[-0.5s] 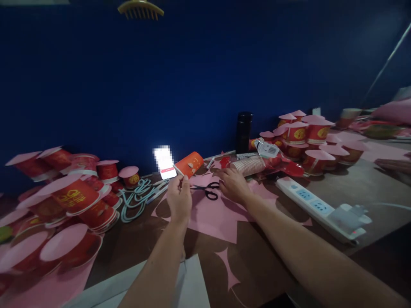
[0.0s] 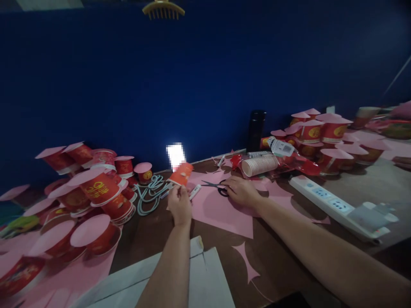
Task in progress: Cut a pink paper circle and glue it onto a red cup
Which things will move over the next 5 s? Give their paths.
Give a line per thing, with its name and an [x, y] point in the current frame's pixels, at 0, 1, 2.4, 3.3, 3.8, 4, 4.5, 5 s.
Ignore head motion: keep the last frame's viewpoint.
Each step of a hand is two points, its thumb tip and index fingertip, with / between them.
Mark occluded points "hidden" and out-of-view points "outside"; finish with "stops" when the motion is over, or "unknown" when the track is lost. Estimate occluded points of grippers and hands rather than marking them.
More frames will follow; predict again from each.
red paper cup with gold print: [182, 175] [190, 175] [185, 172] [206, 174] [207, 175] [202, 172] [206, 174] [206, 174]
white glue tube: [222, 160] [222, 160] [219, 145] [222, 177] stops
left hand: [183, 186]/[186, 188] [189, 186]/[190, 187] [188, 183]/[189, 183] [208, 192]/[209, 190] [198, 186]/[197, 185] [202, 186]/[203, 185] [198, 186]/[199, 184] [202, 185]/[204, 185]
right hand: [228, 187]/[222, 185] [220, 200]/[218, 189] [217, 149]/[219, 146] [210, 173]/[211, 166] stops

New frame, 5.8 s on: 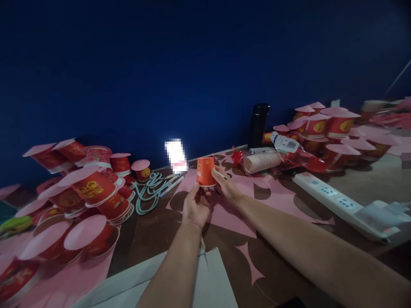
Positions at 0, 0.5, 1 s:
red paper cup with gold print: [205, 171] [193, 172] [193, 172]
white glue tube: [220, 175] [214, 195] [213, 193]
right hand: [214, 170]/[210, 165] [205, 192]/[198, 182] [203, 192]/[198, 187]

